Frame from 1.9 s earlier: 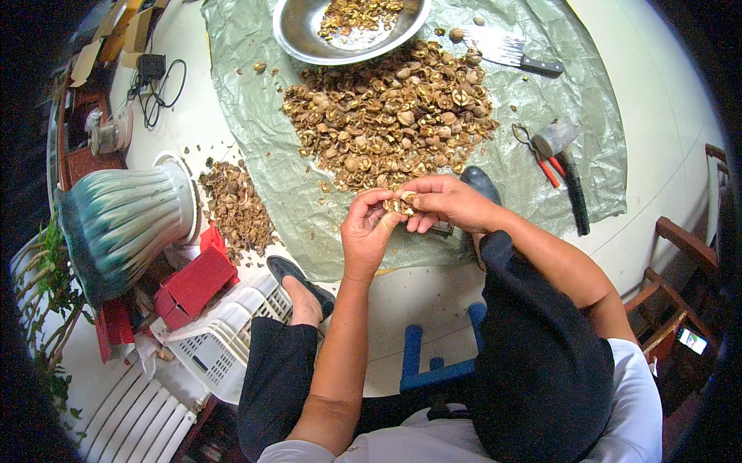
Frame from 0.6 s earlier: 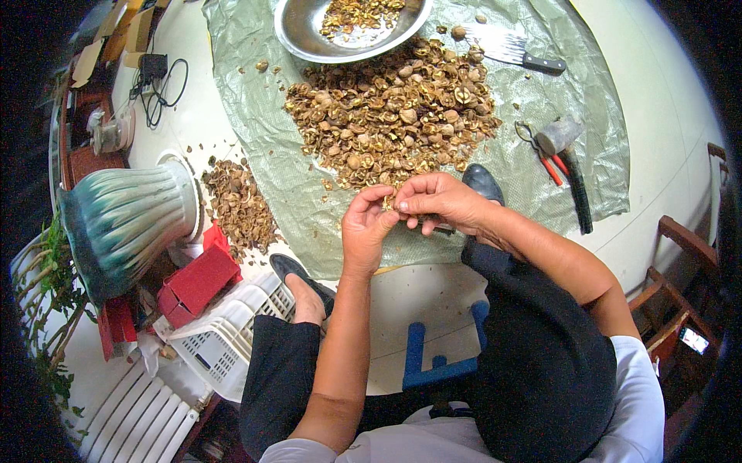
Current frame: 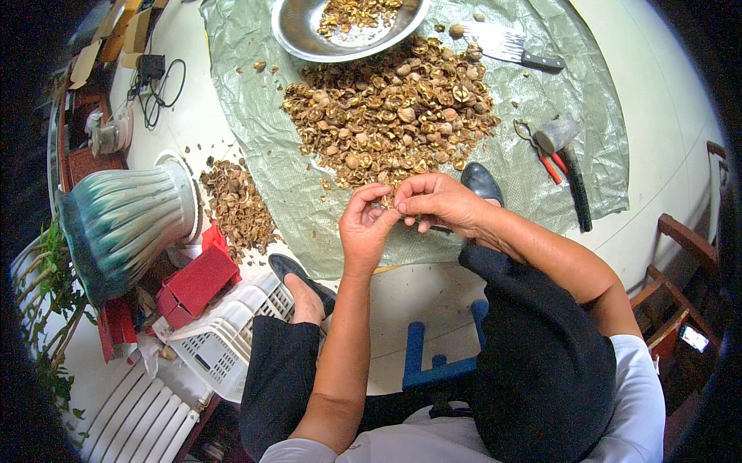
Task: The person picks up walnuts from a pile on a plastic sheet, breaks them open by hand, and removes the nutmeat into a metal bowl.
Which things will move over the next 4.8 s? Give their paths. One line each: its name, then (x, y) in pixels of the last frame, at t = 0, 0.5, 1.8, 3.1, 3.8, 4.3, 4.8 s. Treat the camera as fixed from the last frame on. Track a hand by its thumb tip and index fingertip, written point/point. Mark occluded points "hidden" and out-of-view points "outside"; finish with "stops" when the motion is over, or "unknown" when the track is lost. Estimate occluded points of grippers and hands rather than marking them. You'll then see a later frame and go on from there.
cracked walnut: (388, 201) (393, 202) (389, 202) (422, 184) (400, 196) (391, 195) (392, 198)
left hand: (399, 210)/(384, 189) (401, 210)/(393, 191) (375, 196)/(394, 198) (370, 194)/(368, 187) (381, 195)/(380, 190) (358, 190)/(368, 185) (376, 193)/(382, 191)
right hand: (399, 202)/(399, 208) (403, 203)/(404, 209) (397, 201)/(395, 194) (426, 146)/(397, 165) (413, 173)/(397, 180) (409, 187)/(397, 188) (398, 198)/(396, 188)

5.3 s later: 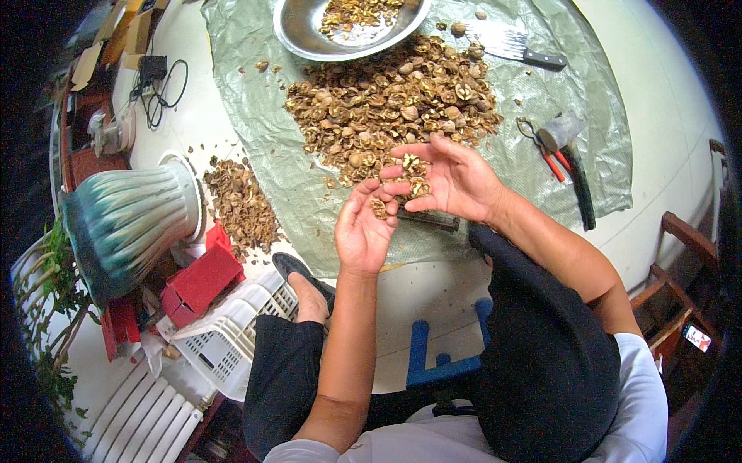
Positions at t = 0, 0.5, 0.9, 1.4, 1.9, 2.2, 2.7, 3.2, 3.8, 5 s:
cracked walnut: (414, 177) (406, 181) (415, 176) (404, 193) (393, 194) (397, 194) (398, 189) (399, 190) (398, 191) (361, 204)
left hand: (359, 194)/(374, 183) (406, 195)/(399, 185) (378, 189)/(374, 183) (413, 205)/(401, 183) (402, 200)/(392, 183) (404, 201)/(396, 184) (403, 196)/(401, 178) (391, 196)/(390, 197) (402, 193)/(398, 185) (347, 191)/(353, 191)
right hand: (435, 134)/(396, 152) (436, 135)/(395, 155) (427, 150)/(405, 161) (409, 184)/(405, 185) (405, 189)/(402, 189) (404, 194)/(405, 195) (406, 185)/(405, 191) (422, 161)/(402, 175) (407, 182)/(400, 193) (435, 173)/(420, 174)

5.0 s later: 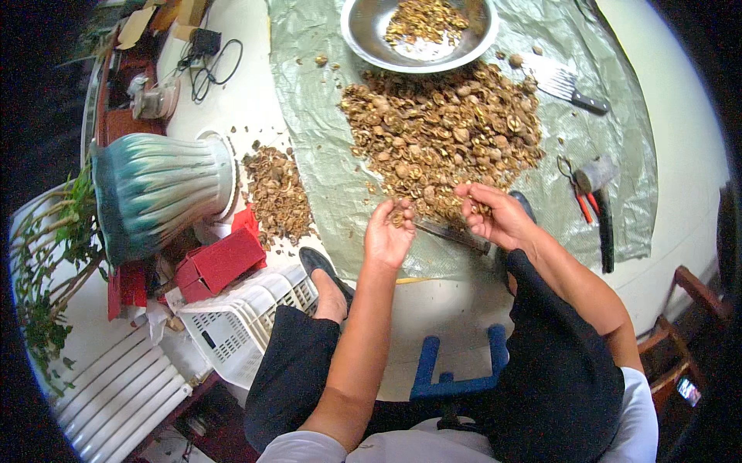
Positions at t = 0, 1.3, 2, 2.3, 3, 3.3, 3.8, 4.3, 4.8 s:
walnut half in shell: hidden hidden (447, 199) (446, 204) (451, 216) (446, 220) (454, 211) (452, 211) (448, 207)
left hand: (387, 201)/(393, 202) (439, 144)/(433, 137) (451, 210)/(444, 181) (447, 215)/(444, 187) (447, 220)/(449, 200) (432, 213)/(439, 205) (454, 223)/(449, 201) (445, 215)/(446, 192) (456, 220)/(449, 192)
right hand: (476, 197)/(461, 196) (487, 160)/(479, 160) (460, 200)/(456, 187) (458, 207)/(457, 191) (462, 209)/(463, 202) (460, 206)/(453, 199) (459, 204)/(455, 200) (461, 204)/(462, 196) (460, 202)/(457, 205)

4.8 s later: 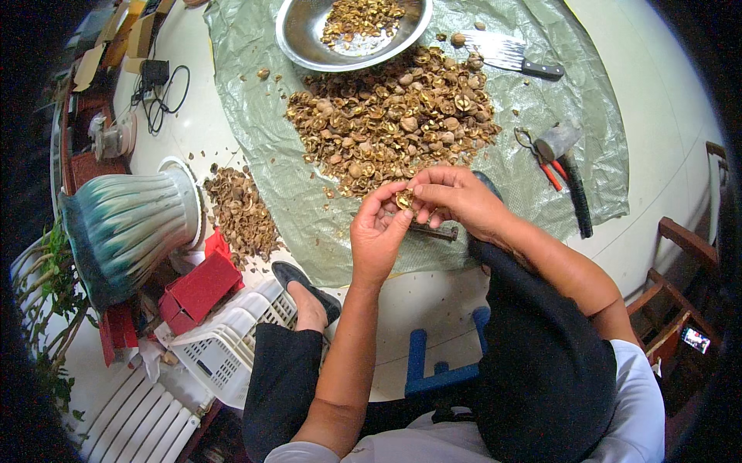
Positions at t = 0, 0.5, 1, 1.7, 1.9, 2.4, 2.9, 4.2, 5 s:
walnut half in shell: (403, 199) (409, 209) (408, 208) (375, 207) (380, 204) (350, 218) (385, 211) (409, 228) (406, 230)
cracked walnut piece with pale kernel: hidden hidden hidden hidden hidden hidden (420, 148) (402, 198) (404, 201)
left hand: (413, 211)/(403, 184) (408, 218)/(410, 191) (404, 219)/(406, 194) (381, 208)/(375, 195) (376, 205)/(374, 197) (336, 213)/(347, 204) (365, 190)/(390, 196) (395, 206)/(419, 210) (390, 204)/(416, 216)
right hand: (414, 192)/(413, 195) (411, 203)/(404, 200) (420, 203)/(403, 201) (435, 177)/(426, 172) (417, 116)/(411, 125) (436, 149)/(433, 139) (423, 157)/(419, 136) (414, 197)/(397, 193) (416, 194)/(397, 198)

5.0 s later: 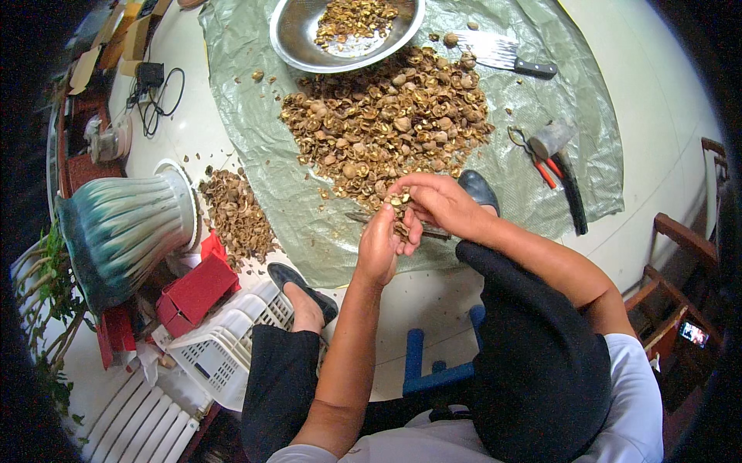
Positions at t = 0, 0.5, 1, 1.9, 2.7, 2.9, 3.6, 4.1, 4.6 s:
cracked walnut piece with pale kernel: (399, 200) (388, 209) (385, 208) (385, 209) (380, 207) (383, 205) (398, 213) (385, 205) (395, 201)
left hand: (385, 203)/(411, 215) (373, 206)/(396, 225) (369, 203)/(396, 210) (370, 201)/(395, 211) (363, 200)/(389, 210) (366, 198)/(400, 195) (374, 200)/(406, 178) (373, 204)/(398, 199) (380, 202)/(406, 203)
right hand: (411, 193)/(393, 197) (412, 179)/(408, 189) (411, 186)/(411, 189) outside (463, 432)/(423, 421) outside (404, 206)/(408, 196) (409, 112)/(409, 127) (408, 202)/(408, 192)

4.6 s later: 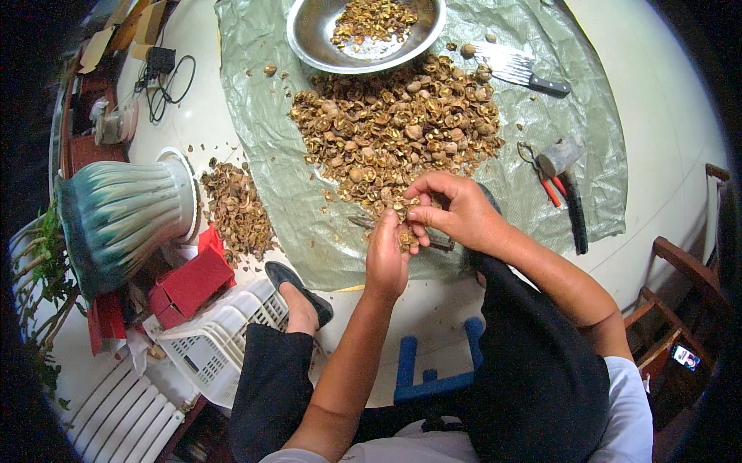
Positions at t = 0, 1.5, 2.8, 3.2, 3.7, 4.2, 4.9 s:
cracked walnut piece with pale kernel: (402, 208) (407, 208) (409, 214) (412, 213) (417, 203) (408, 212) (436, 205)
left hand: (387, 209)/(413, 212) (394, 206)/(411, 198) (390, 208)/(410, 199) (416, 215)/(421, 216) (415, 205)/(425, 206) (408, 212)/(408, 206) (420, 229)/(413, 210)
right hand: (416, 212)/(417, 201) (417, 208)/(402, 203) (419, 209)/(406, 206) (421, 206)/(408, 203) (431, 186)/(414, 197) (433, 187)/(425, 203) (421, 215)/(422, 214)

